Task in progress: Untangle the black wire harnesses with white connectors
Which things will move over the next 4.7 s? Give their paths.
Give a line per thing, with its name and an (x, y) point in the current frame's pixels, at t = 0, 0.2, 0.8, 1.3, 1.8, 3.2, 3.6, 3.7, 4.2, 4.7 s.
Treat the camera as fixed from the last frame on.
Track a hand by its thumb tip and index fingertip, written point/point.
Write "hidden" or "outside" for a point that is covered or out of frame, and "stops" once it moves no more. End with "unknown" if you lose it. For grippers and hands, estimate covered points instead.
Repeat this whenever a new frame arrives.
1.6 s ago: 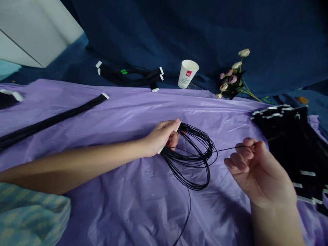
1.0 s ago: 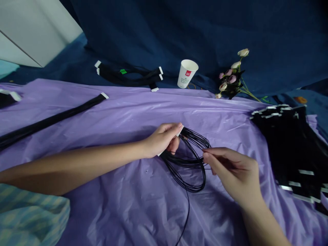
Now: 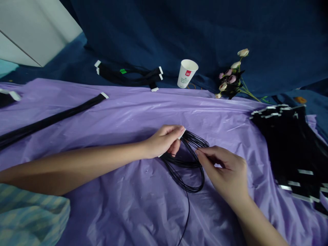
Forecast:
left hand: (187, 127)/(179, 143) (187, 127)/(179, 143) (187, 128)/(179, 145) (187, 127)/(179, 144) (186, 126)/(179, 143) (182, 120)/(175, 137) (182, 121)/(176, 136) (182, 121)/(176, 135) (184, 124)/(177, 138) (185, 125)/(179, 140)
right hand: (200, 154)/(197, 154) (199, 153)/(197, 154) (199, 154)/(197, 155) (198, 152)/(197, 156) (200, 153)/(197, 149) (194, 182)/(189, 180) (220, 159)/(218, 155) (240, 147)/(237, 143) (219, 154)/(213, 153) (204, 157)/(200, 161)

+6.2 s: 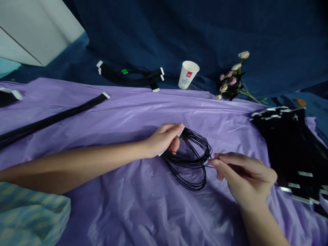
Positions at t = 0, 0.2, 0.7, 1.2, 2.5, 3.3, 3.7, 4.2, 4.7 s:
black wire harness with white connectors: (192, 161) (191, 161) (189, 163) (189, 164) (189, 167) (205, 156) hidden hidden hidden
left hand: (186, 124)/(178, 138) (186, 126)/(179, 140) (189, 130)/(181, 143) (189, 131)/(182, 144) (191, 129)/(182, 141) (191, 116)/(177, 135) unknown
right hand: (210, 163)/(215, 159) (204, 161)/(202, 160) (199, 155)/(196, 159) (200, 153)/(196, 159) (199, 151)/(192, 153) (223, 161)/(225, 139) unknown

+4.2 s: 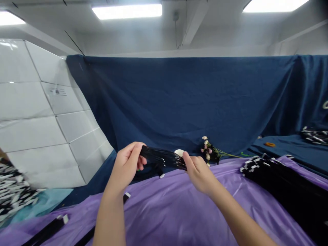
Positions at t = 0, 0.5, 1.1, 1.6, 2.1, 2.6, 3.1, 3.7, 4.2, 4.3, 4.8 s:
black wire harness with white connectors: (167, 159) (164, 162) (156, 170) (145, 168) (158, 168) (165, 159) (174, 163) (181, 175) (179, 178) (179, 179) (177, 185)
left hand: (143, 145)/(147, 150) (146, 142)/(150, 147) (131, 138)/(137, 151) (113, 139)/(119, 153) (139, 139)/(147, 153) (166, 142)/(163, 141) (179, 157)/(180, 161) (180, 155)/(181, 156) (178, 156)/(179, 162) (178, 156)/(179, 163) (169, 149)/(166, 155)
right hand: (183, 154)/(191, 173) (173, 159)/(183, 175) (170, 170)/(169, 186) (177, 189)/(183, 189) (173, 197)/(184, 197) (172, 170)/(184, 178) (178, 159)/(177, 163) (179, 158)/(180, 167) (179, 161)/(181, 170) (179, 162)/(182, 171) (185, 185)/(191, 183)

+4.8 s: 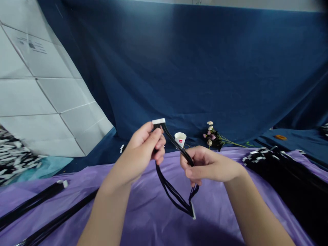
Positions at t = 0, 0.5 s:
black wire harness with white connectors: (172, 174) (165, 167)
left hand: (166, 129)/(162, 137) (146, 123)/(146, 130)
right hand: (182, 175)/(189, 172) (199, 190)/(200, 183)

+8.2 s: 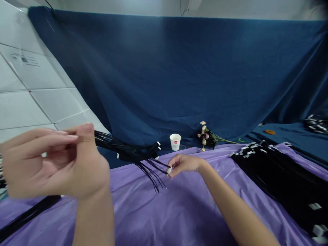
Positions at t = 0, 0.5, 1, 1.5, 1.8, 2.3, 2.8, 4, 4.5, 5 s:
black wire harness with white connectors and loose wire ends: (131, 152) (136, 147) (155, 167) (161, 183) (162, 182) (162, 180) (162, 171) (167, 171) (161, 172) (159, 174)
right hand: (171, 178)/(168, 176) (196, 131)/(194, 133) (203, 121)/(198, 123) (171, 146)/(164, 147) (171, 146)/(168, 147) (175, 144)/(176, 148) (167, 151)/(177, 155) (159, 168)/(168, 170) (155, 170)/(169, 175) (155, 165)/(159, 166)

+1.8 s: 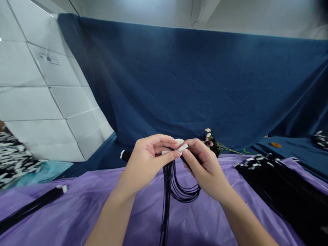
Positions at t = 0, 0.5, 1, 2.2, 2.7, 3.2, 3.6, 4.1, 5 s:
black wire harness with white connectors and loose wire ends: (173, 186) (174, 183) (172, 175) (176, 175) (172, 175) (170, 178) (172, 180) (173, 183) (168, 189)
left hand: (183, 151)/(178, 143) (172, 144)/(168, 139) (168, 137)/(161, 135) (181, 153)/(180, 157) (164, 141)/(156, 142) (163, 137)/(155, 135) (167, 136)/(161, 133) (168, 139)/(172, 135) (168, 135)/(174, 140)
right hand: (182, 151)/(179, 151) (187, 149)/(187, 153) (177, 155)/(185, 159) (167, 171)/(175, 174) (165, 173)/(178, 180) (165, 168)/(168, 170) (165, 170)/(171, 173) (159, 178)/(168, 181) (154, 172)/(161, 173)

